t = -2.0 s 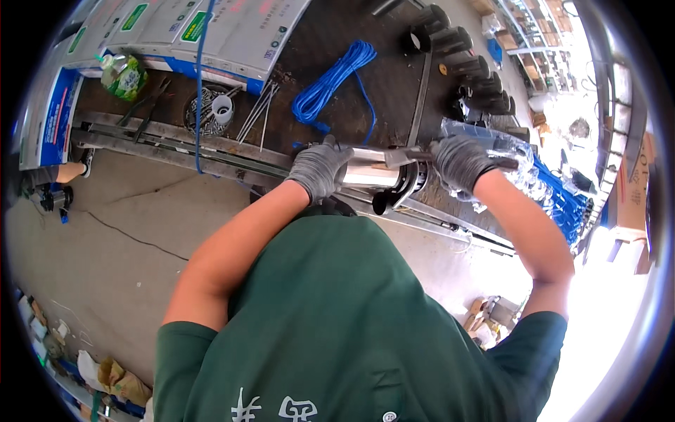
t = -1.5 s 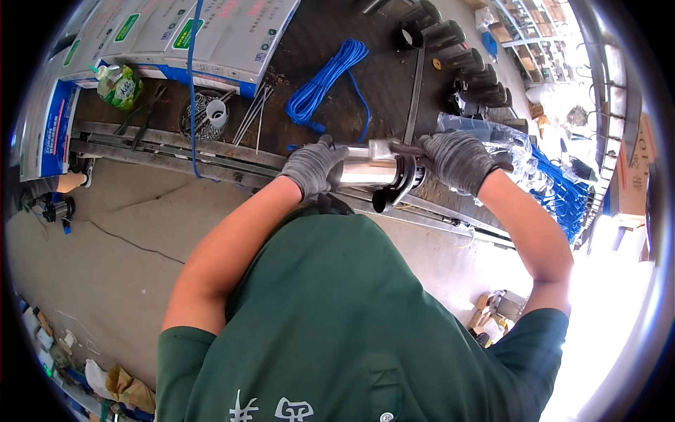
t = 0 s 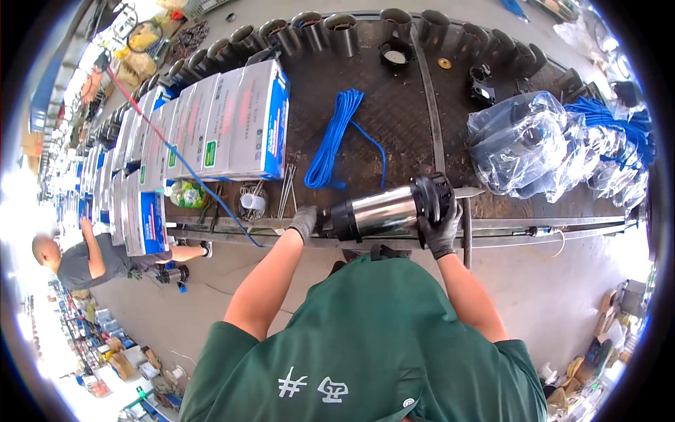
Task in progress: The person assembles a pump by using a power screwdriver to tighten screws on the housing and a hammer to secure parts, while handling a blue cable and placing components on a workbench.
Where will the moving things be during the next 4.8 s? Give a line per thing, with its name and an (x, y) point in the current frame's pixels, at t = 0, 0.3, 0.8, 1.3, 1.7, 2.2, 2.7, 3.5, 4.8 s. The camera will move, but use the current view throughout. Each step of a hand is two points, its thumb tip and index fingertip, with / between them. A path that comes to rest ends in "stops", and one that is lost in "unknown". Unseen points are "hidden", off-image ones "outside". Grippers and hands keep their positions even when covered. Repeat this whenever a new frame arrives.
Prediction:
steel and black pump: (385, 211) (389, 213) (385, 208) (389, 200) (393, 200) (393, 203) stops
hammer: (466, 216) (466, 216) (466, 216) (466, 216) (472, 215) (487, 207) (442, 189) (436, 200) (423, 189)
coiled blue cable: (333, 137) (333, 137) (331, 137) (309, 142) stops
black pump end cap: (340, 222) (342, 228) (335, 207) (332, 198) (330, 191) (328, 191) hidden hidden hidden
left hand: (320, 200)/(327, 203) (374, 187)/(379, 177) (301, 167)/(293, 164) (357, 203)/(356, 173) (375, 215)/(383, 179) (369, 216)/(379, 177) (363, 215)/(370, 177) (365, 215)/(372, 180) (363, 218)/(369, 184)
right hand: (418, 216)/(453, 195) (416, 221)/(449, 201) (416, 220)/(451, 204) (429, 228)/(451, 207) (467, 230)/(474, 219) (481, 219)/(485, 213) (441, 195)/(448, 191) (440, 204)/(447, 194) (430, 199)/(437, 192)

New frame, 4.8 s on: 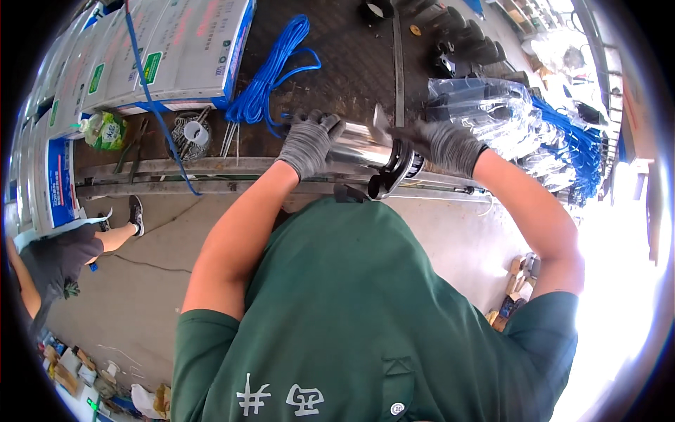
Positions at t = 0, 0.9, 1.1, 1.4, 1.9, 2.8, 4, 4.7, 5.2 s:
steel and black pump: (362, 147) (362, 145) (365, 147) (363, 146) (358, 144) (342, 144) (350, 130) (356, 132) (362, 124)
hammer: (411, 134) (408, 124) (423, 145) (453, 136) (424, 176) (431, 168) (431, 168) (420, 183) (384, 192)
black pump end cap: hidden hidden hidden hidden (306, 132) (293, 133) (303, 134) (306, 141) (313, 145)
left hand: (330, 158)/(342, 122) (329, 156)/(338, 120) (330, 158)/(342, 123) (330, 159)/(341, 124) (389, 180)/(381, 142) (265, 140)/(266, 118) (277, 125)/(276, 126) (288, 121)/(277, 118) (339, 126)/(329, 103)
right hand: (417, 144)/(421, 139) (421, 142)/(421, 132) (440, 150)/(444, 147) (450, 149)/(450, 146) (415, 181)/(417, 176) (375, 203)/(374, 187) (404, 115)/(415, 105) (411, 191)/(418, 183) (370, 193)/(372, 184)

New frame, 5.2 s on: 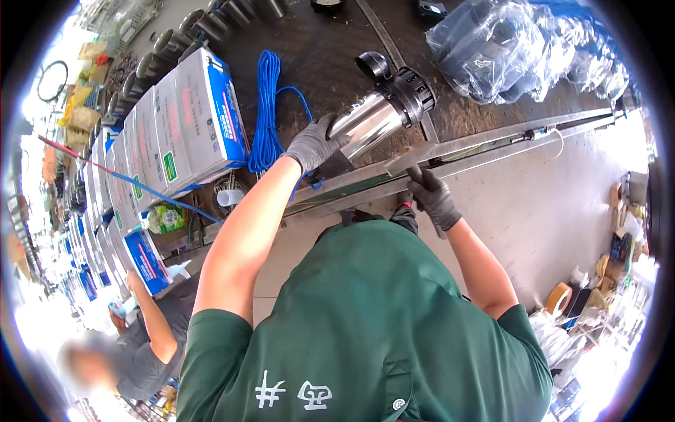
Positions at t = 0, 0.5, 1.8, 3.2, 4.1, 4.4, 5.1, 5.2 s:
steel and black pump: (371, 120) (361, 115) (364, 112) (352, 121) (366, 109) (353, 118) (354, 111) (354, 111)
hammer: (419, 181) (397, 176) (395, 172) (359, 102) (341, 139) (352, 109) (417, 170) (428, 173)
black pump end cap: (333, 162) (323, 161) (326, 159) (320, 153) (320, 156) (318, 155) (303, 162) (297, 162)
left hand: (347, 134)/(332, 116) (325, 126)/(321, 123) (367, 134)/(342, 94) (328, 178)/(298, 142) (326, 178)/(299, 139) (325, 180)/(297, 140) (292, 179)/(288, 143) (279, 170)/(281, 138)
right hand: (409, 186)/(411, 174) (387, 178)/(389, 178) (382, 177)/(385, 175) (353, 103)/(356, 99) (338, 141)/(334, 124) (344, 118)/(348, 98) (409, 178)/(409, 167) (420, 178)/(421, 170)

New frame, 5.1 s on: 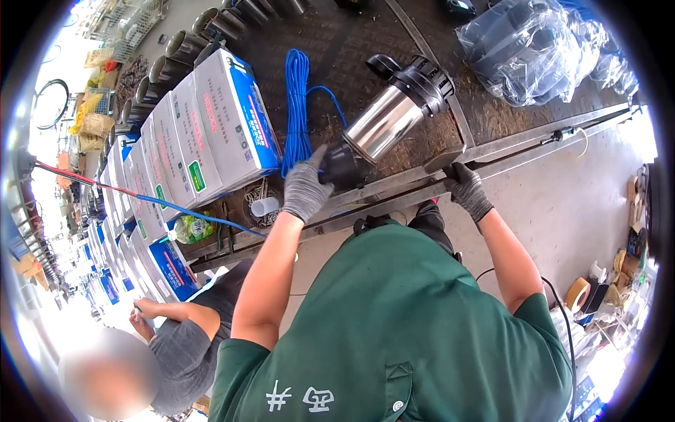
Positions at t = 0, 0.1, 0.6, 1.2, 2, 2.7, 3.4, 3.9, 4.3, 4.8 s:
steel and black pump: (392, 114) (392, 114) (392, 114) (397, 119) (405, 128) (404, 123) (404, 129) stops
hammer: (454, 174) (463, 176) (525, 144) (497, 130) (524, 124) (440, 101) (421, 105) (440, 106) (426, 101) (450, 110)
left hand: (329, 185)/(324, 147) (316, 176)/(317, 143) (385, 183)/(381, 163) (351, 140)/(347, 141) (367, 126)/(361, 128) (372, 116)/(363, 117) (378, 120)/(372, 120) (378, 121)/(373, 121) stops
right hand: (446, 181)/(445, 170) (456, 181)/(455, 172) (482, 111)/(484, 100) (443, 85)/(446, 86) (520, 132)/(513, 121) (446, 105)/(438, 92) (431, 117)/(426, 105) (445, 113)/(438, 102) (439, 107)/(431, 98) (459, 110)/(456, 102)

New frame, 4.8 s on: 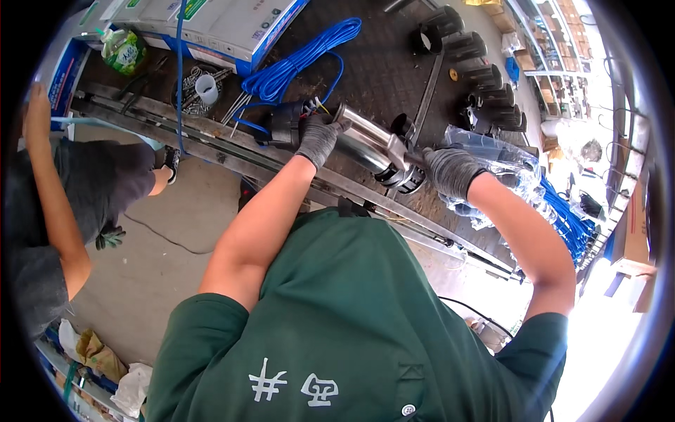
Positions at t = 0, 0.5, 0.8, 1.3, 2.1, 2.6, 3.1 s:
hammer: (422, 159) (425, 159) (430, 137) (425, 154) (423, 134) (431, 223) (417, 212)
left hand: (348, 120)/(343, 116) (352, 118)/(345, 115) (344, 123)/(336, 119) (343, 122)/(338, 120) (333, 120)/(329, 118) (340, 123)/(334, 124) (347, 127)/(342, 126)
right hand: (428, 165)/(430, 159) (437, 167)/(438, 158) (421, 152)/(423, 140) (420, 164)/(421, 153) (433, 150)/(439, 141) (432, 200)/(431, 207) (409, 207)/(412, 206)

